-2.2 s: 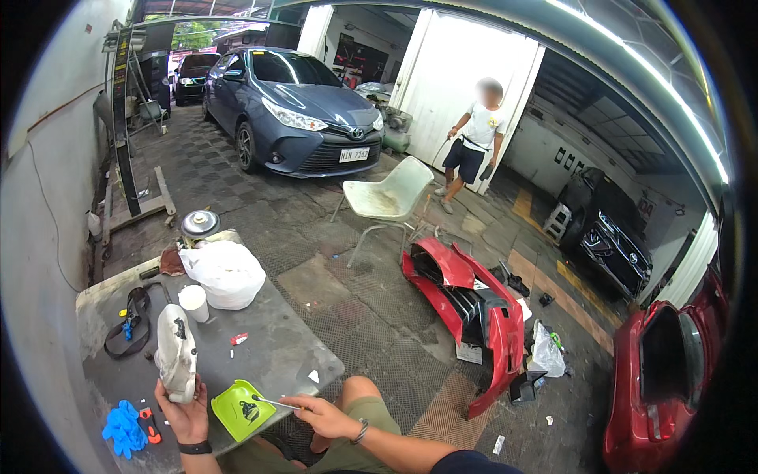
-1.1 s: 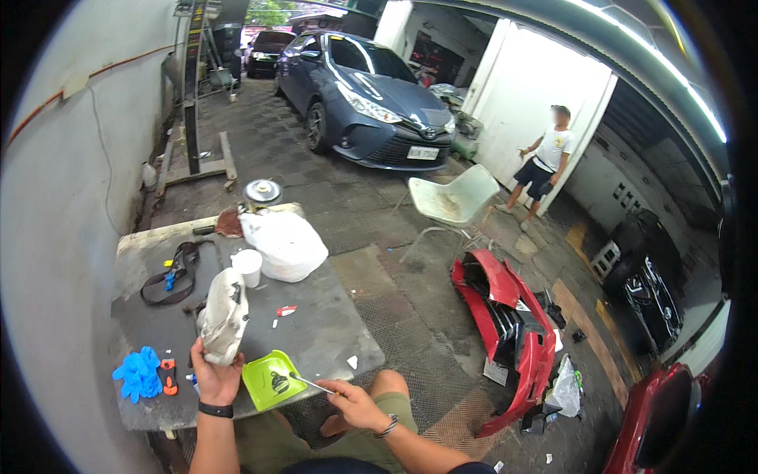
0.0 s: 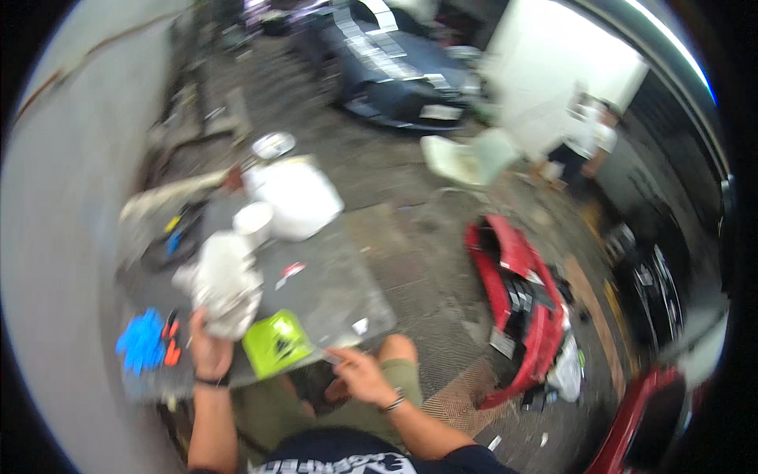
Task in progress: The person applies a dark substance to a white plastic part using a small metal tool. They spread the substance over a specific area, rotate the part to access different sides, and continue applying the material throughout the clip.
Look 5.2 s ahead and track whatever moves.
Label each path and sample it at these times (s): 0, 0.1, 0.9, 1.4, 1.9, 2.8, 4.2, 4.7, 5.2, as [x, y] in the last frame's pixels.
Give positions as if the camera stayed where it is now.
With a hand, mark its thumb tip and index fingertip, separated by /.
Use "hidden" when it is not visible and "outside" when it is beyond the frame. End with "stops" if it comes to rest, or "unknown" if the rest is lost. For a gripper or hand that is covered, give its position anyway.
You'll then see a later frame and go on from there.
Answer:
white plastic reservoir tank with black hose: [225, 286] [239, 286] [248, 301] [274, 294] [334, 302] [390, 319] [391, 322] [389, 320] [386, 318]
screwdriver with orange and black handle: [334, 358] [338, 353] [346, 342] [372, 303] [425, 306] [440, 323] [427, 329] [427, 321] [420, 320]
left hand: [200, 310]/[215, 292] [213, 312]/[218, 296] [213, 324]/[225, 304] [230, 310]/[265, 305] [283, 310]/[323, 306] [341, 329]/[385, 332] [346, 329]/[382, 327] [342, 327]/[381, 324] [340, 327]/[377, 323]
right hand: [337, 368]/[327, 350] [349, 365]/[339, 350] [353, 352]/[343, 338] [385, 316]/[369, 298] [440, 311]/[429, 299] [473, 332]/[456, 314] [462, 341]/[440, 326] [461, 336]/[437, 319] [453, 334]/[429, 316]

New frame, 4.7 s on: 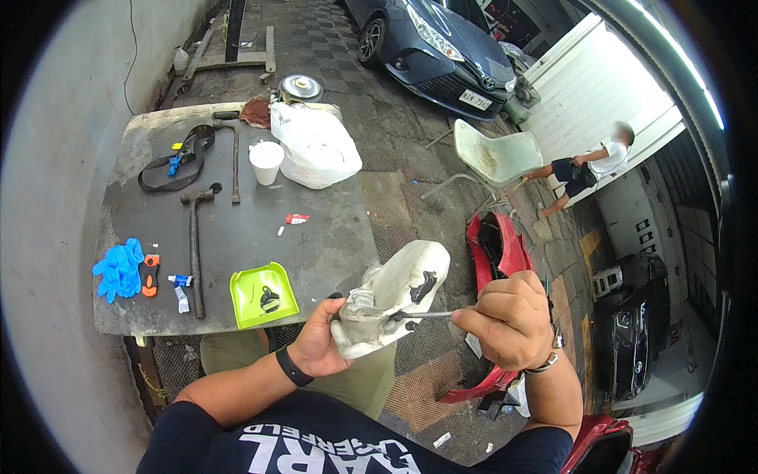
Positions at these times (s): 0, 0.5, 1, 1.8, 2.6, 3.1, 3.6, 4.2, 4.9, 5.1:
screwdriver with orange and black handle: [445, 314] [437, 311] [438, 313] [434, 312] [438, 308] [439, 298] stops
right hand: [474, 337]/[458, 314] [467, 333]/[450, 308] [469, 336]/[451, 315] [464, 336]/[447, 311] [468, 335]/[450, 307] [471, 307]/[453, 293] [475, 293]/[458, 281] [478, 295]/[459, 282] [470, 307]/[453, 285] [469, 307]/[454, 283]

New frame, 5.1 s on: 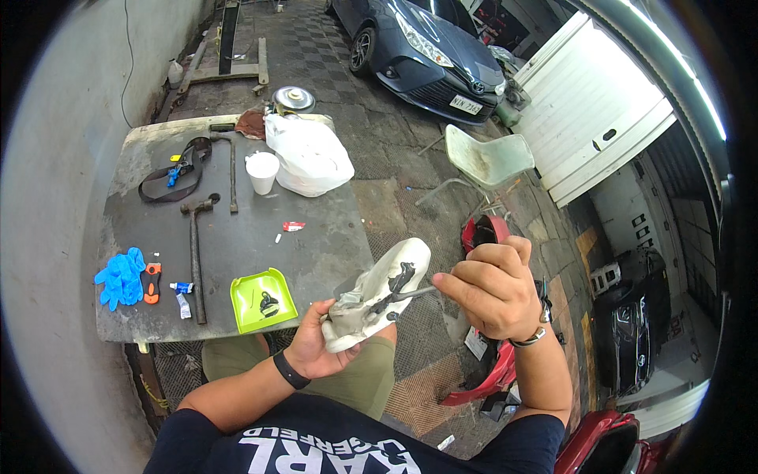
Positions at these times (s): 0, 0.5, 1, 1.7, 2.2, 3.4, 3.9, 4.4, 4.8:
white plastic reservoir tank with black hose: [377, 295] [380, 299] [380, 298] [379, 298] [381, 298] [386, 309] [384, 310] [382, 306] [382, 303]
left hand: [324, 297]/[365, 303] [328, 299]/[367, 306] [327, 298]/[367, 305] [328, 298]/[368, 305] [328, 300]/[370, 308] [334, 309]/[376, 319] [334, 309]/[375, 320] [331, 306]/[373, 316] [330, 304]/[371, 313]

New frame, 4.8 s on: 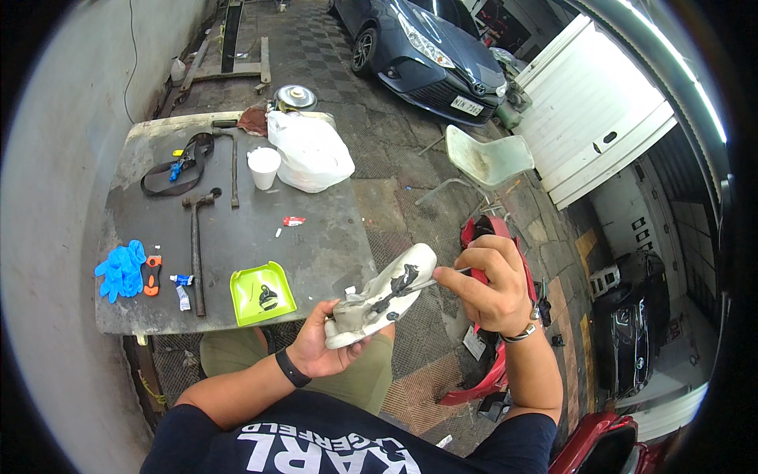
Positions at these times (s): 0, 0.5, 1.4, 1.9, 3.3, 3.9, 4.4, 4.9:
screwdriver with orange and black handle: [430, 282] [428, 284] [425, 302] [405, 305] [408, 302] [413, 305] [422, 305] [419, 306]
right hand: [459, 292]/[441, 271] [458, 296]/[441, 271] [461, 316]/[442, 292] [437, 315]/[426, 296] [438, 313]/[429, 297] [440, 313]/[427, 304] [445, 313]/[433, 301] [441, 311]/[426, 309]

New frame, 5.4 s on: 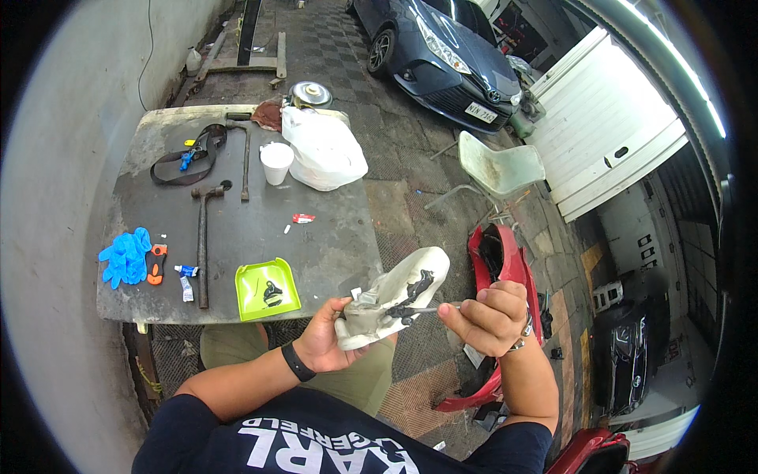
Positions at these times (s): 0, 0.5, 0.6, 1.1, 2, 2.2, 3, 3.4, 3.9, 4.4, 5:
white plastic reservoir tank with black hose: [392, 299] [392, 297] [392, 296] [391, 297] [385, 296] [388, 296] [375, 270] [246, 217] [270, 228] stops
screwdriver with orange and black handle: [434, 309] [430, 304] [427, 306] [419, 308] [433, 300] [437, 299] [499, 286] [381, 307] [298, 314] [298, 323] [289, 326]
left hand: [340, 294]/[376, 305] [340, 292]/[376, 303] [341, 292]/[376, 303] [340, 292]/[374, 302] [332, 292]/[372, 302] [334, 291]/[375, 302] [325, 295]/[324, 254] [207, 252]/[228, 227] [240, 253]/[253, 242] [252, 254]/[258, 243] [254, 254]/[260, 242]
right hand: [455, 310]/[441, 311] [455, 308]/[440, 301] [454, 309]/[436, 301] [453, 315]/[432, 303] [455, 309]/[443, 298] [458, 306]/[444, 297] [497, 292]/[496, 283] [384, 311]/[380, 304] [304, 329]/[303, 311] [302, 333]/[298, 317] [295, 329]/[285, 317]

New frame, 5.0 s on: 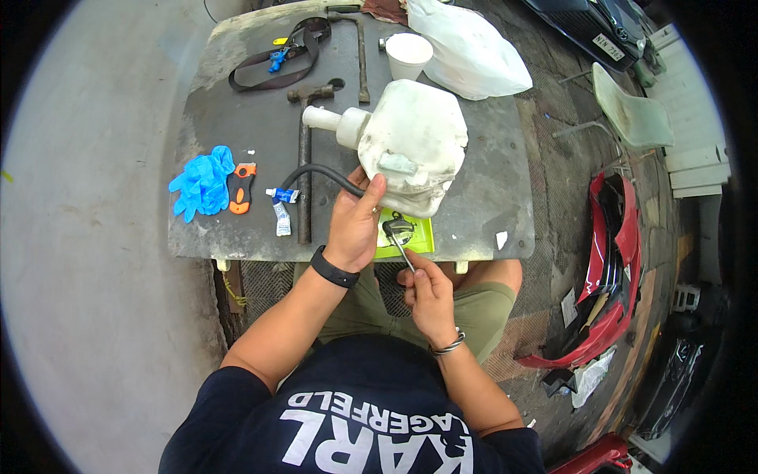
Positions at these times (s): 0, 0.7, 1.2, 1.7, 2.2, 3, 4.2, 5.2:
white plastic reservoir tank with black hose: [409, 147] [409, 136] [485, 224] [492, 250] [500, 272] [507, 270] [510, 273] [503, 272]
screwdriver with orange and black handle: [410, 265] [491, 273] [546, 293] [571, 346] [572, 341] [533, 316] [551, 319] [538, 306]
left hand: [379, 176]/[386, 158] [381, 174]/[384, 155] [441, 282]/[435, 214] [451, 310]/[475, 267] [468, 329]/[478, 282] [468, 327]/[472, 275] [470, 329]/[471, 268] [468, 327]/[468, 263]
right hand: [417, 270]/[406, 253] [513, 281]/[487, 258] [575, 301]/[543, 280] [593, 351]/[562, 332] [576, 356]/[568, 331] [553, 356]/[546, 321] [570, 333]/[557, 315] [556, 328]/[548, 307]

